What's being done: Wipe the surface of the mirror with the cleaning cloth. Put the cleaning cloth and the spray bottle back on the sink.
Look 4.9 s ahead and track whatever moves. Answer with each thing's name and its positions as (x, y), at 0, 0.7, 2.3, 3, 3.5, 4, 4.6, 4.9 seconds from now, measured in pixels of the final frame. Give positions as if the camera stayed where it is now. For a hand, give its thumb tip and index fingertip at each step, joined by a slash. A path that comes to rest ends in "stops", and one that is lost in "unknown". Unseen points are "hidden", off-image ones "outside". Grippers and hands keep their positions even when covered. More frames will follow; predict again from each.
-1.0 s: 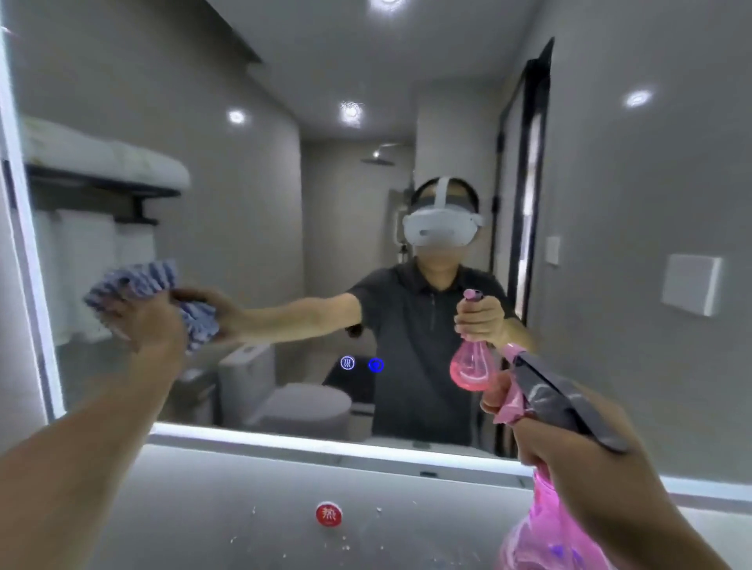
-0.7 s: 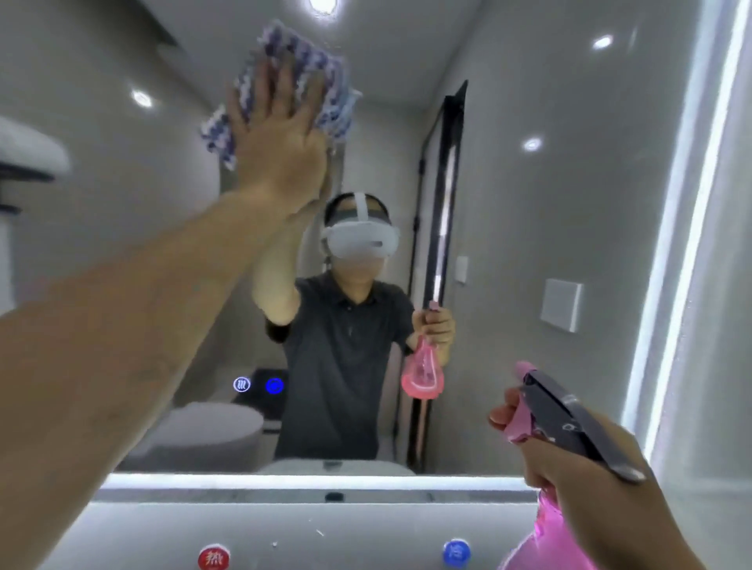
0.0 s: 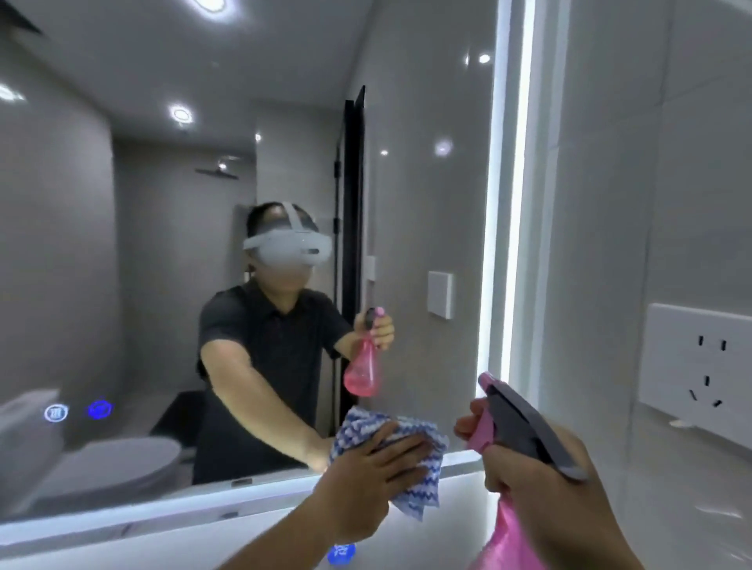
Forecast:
blue and white striped cloth: (394, 458) outside hidden outside outside hidden hidden outside
pink spray bottle: (511, 499) (276, 492) hidden hidden hidden hidden hidden hidden
left hand: (366, 503)/(402, 481) outside unknown
right hand: (468, 470)/(453, 420) (257, 413)/(259, 406) unknown

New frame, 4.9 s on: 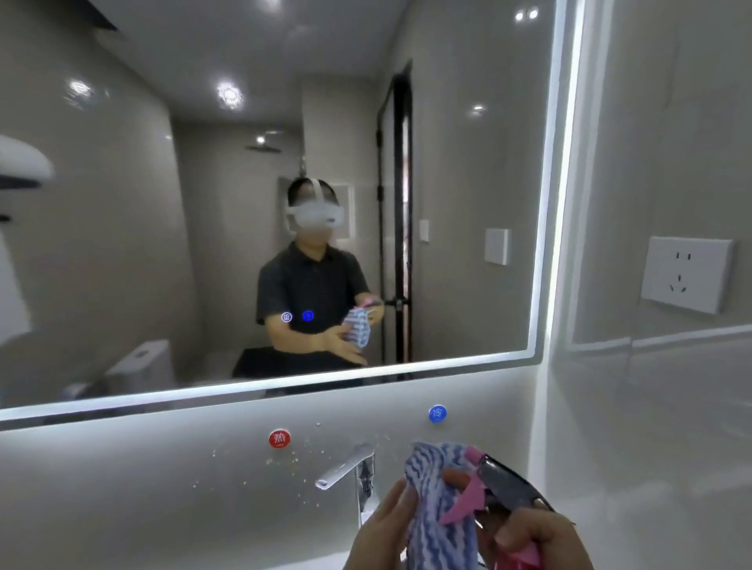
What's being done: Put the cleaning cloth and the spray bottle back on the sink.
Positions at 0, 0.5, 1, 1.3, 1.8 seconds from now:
blue and white striped cloth: (439, 505) (471, 521) (519, 486) (521, 510) (514, 526)
pink spray bottle: (508, 529) (581, 567) (602, 534) (577, 544) (563, 527)
left hand: (439, 497)/(442, 470) (473, 504)/(471, 495) (511, 484)/(502, 495) (483, 522)/(471, 514) (521, 566)/(523, 550)
right hand: (507, 566)/(450, 501) (562, 528)/(539, 474) (588, 509)/(581, 489) (564, 522)/(564, 499) (557, 524)/(554, 494)

